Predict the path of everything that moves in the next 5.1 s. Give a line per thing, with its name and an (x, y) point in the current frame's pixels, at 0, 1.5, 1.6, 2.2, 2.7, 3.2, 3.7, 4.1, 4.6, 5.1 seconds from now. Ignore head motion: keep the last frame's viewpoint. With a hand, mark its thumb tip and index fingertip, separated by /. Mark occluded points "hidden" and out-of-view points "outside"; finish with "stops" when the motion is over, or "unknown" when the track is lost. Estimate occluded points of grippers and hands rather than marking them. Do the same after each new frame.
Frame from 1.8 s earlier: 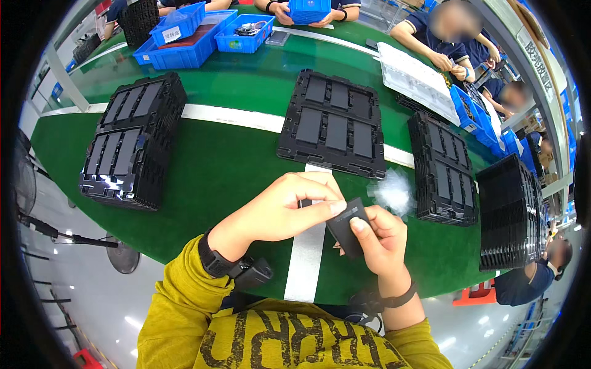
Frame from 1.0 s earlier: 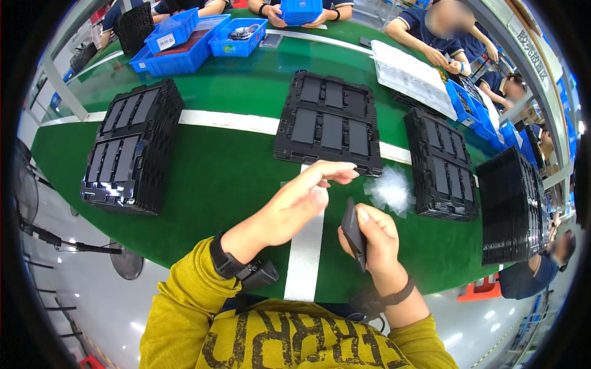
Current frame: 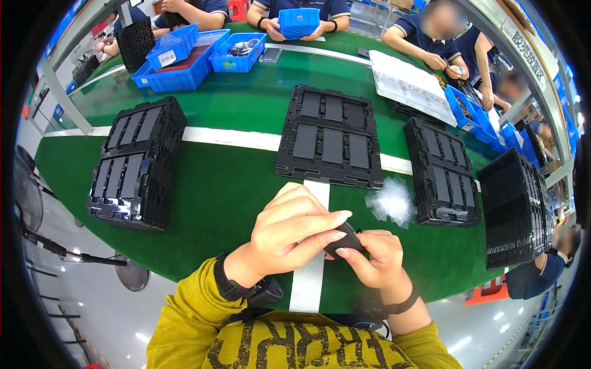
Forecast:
flat black phone battery: (344, 240) (339, 221) (340, 219) (337, 220) (322, 228) (328, 219) (377, 121) (363, 115) (357, 115) (357, 115)
black adhesive film strip with backing: (302, 219) (302, 219) (302, 219) (302, 219) (302, 219) (302, 219) (302, 219) (302, 219) (302, 219) (324, 199)
left hand: (339, 234)/(345, 214) (335, 230)/(342, 200) (331, 223)/(340, 194) (323, 203)/(342, 195) (338, 223)/(342, 178) (344, 209)/(352, 191) (319, 174)/(327, 184) (302, 152)/(311, 163) (290, 153)/(301, 164) (315, 171)/(305, 156)
right hand: (339, 251)/(343, 246) (348, 231)/(351, 217) (350, 229)/(352, 216) (346, 229)/(349, 216) (327, 243)/(319, 239) (330, 233)/(324, 233) (377, 131)/(371, 128) (366, 119)/(369, 119) (332, 212)/(329, 184) (333, 215)/(335, 185)

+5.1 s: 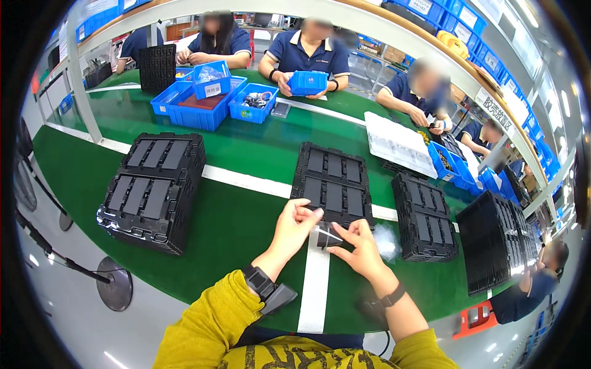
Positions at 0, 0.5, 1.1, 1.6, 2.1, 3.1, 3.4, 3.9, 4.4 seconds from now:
flat black phone battery: (334, 165) (334, 165) (334, 165) (334, 165) (334, 165) (334, 165) (335, 164) (340, 159) (320, 222)
black adhesive film strip with backing: (326, 237) (334, 241) (336, 249) (329, 229) (317, 249) stops
clear plastic release liner: hidden hidden (342, 242) (367, 239) (376, 237) hidden hidden hidden hidden
left hand: (319, 214)/(310, 202) (327, 231)/(324, 212) (330, 239)/(330, 220) (318, 224)/(312, 211) (310, 242)/(313, 228) (321, 217)/(315, 220) (322, 216)/(318, 219) (321, 210)/(317, 212) (319, 211)/(335, 218)
right hand: (331, 251)/(335, 226) (343, 242)/(348, 229) (346, 238)/(354, 235) (374, 239)/(376, 240) (388, 232)/(391, 226) (336, 174)/(354, 178) (339, 171)/(357, 171) (352, 163)/(348, 160) (333, 244)/(350, 240)

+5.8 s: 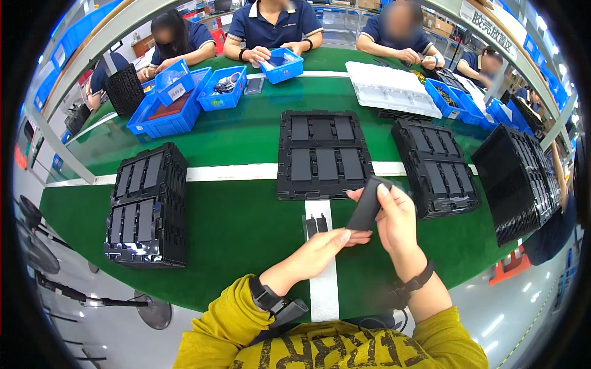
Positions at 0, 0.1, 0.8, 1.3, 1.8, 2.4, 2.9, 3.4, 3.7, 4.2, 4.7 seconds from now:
flat black phone battery: (368, 205) (367, 206) (341, 227) (337, 232) (338, 237) (340, 243) (346, 238) (346, 238) (348, 241) (347, 241) (351, 231)
left hand: (344, 228)/(364, 231) (336, 222)/(353, 225) (326, 214)/(329, 219) (324, 210)/(328, 196) (329, 224)/(338, 209) (332, 226)/(350, 218) (333, 225)/(342, 213) (339, 239)/(351, 214) (338, 239)/(352, 218) (335, 231)/(353, 218) (335, 220)/(345, 206)
right hand: (378, 188)/(362, 189) (379, 186)/(364, 189) (339, 218)/(340, 217) (338, 224)/(337, 216) (342, 232)/(341, 223) (342, 239)/(341, 236) (344, 238)/(342, 231) (346, 237)/(345, 231) (344, 242)/(344, 236) (343, 243)/(342, 234) (347, 230)/(352, 203)

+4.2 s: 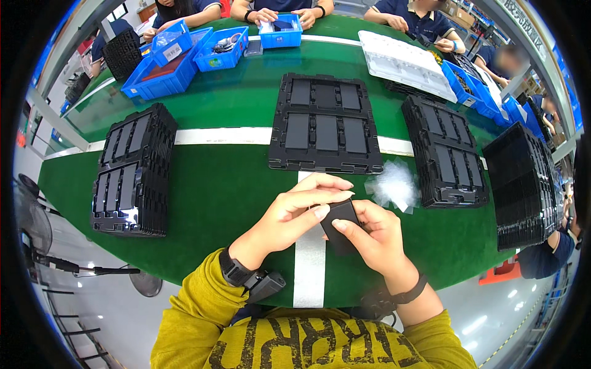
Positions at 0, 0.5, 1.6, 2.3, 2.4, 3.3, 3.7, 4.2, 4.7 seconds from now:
flat black phone battery: (340, 227) (346, 214) (326, 210) (327, 214) (330, 211) (340, 199) (336, 198) (336, 197) (354, 184)
left hand: (327, 210)/(350, 198) (330, 197)/(343, 182) (300, 166)/(337, 163) (313, 182)/(334, 175) (312, 183)/(328, 178) (325, 199)/(334, 159) (325, 196)/(332, 161) (321, 194)/(331, 154) (305, 217)/(311, 188)
right hand: (335, 225)/(336, 214) (342, 210)/(351, 179) (329, 222)/(321, 217) (331, 226)/(326, 227) (335, 224)/(330, 224) (342, 211)/(333, 211) (347, 207)/(330, 204) (361, 207)/(322, 208) (377, 198)/(337, 190)

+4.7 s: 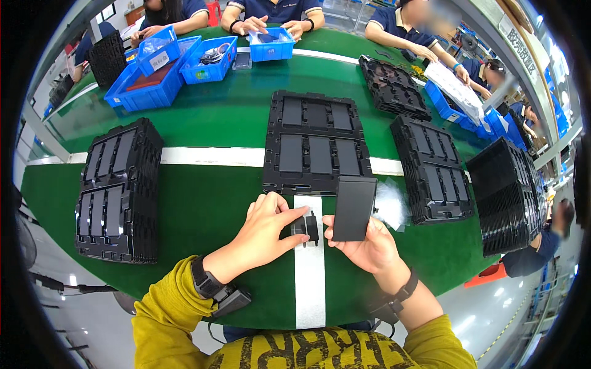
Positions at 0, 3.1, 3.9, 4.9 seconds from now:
flat black phone battery: (354, 209) (336, 238) (336, 233) (328, 219)
right hand: (376, 222)/(336, 215) (350, 250)/(342, 235) (350, 247)/(341, 230) (354, 230)/(317, 230)

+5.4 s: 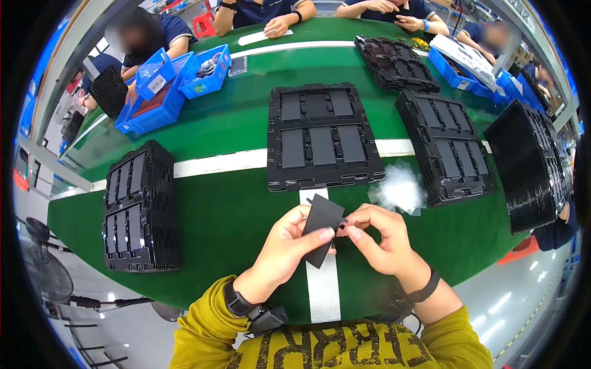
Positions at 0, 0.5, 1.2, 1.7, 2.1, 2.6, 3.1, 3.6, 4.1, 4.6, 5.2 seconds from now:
flat black phone battery: (322, 231) (326, 248) (326, 253) (324, 251) (323, 241) (323, 249) (324, 255) (331, 236) (339, 240) (324, 237) (319, 231)
left hand: (325, 224)/(327, 216) (331, 262)/(331, 241) (333, 270)/(330, 255) (330, 268)/(329, 255) (332, 257)/(330, 244) (331, 263)/(329, 253) (331, 271)/(331, 259) (330, 232)/(340, 229) (324, 257)/(265, 162) (320, 233)/(316, 214) (333, 250)/(341, 210)
right hand: (351, 230)/(349, 225) (350, 257)/(352, 252) (344, 265)/(347, 267) (346, 265)/(351, 267) (352, 255)/(356, 251) (346, 259)/(352, 258) (343, 269)/(348, 262) (357, 218)/(359, 219) (356, 230)/(360, 264) (336, 242)/(332, 235) (334, 235)/(331, 229)

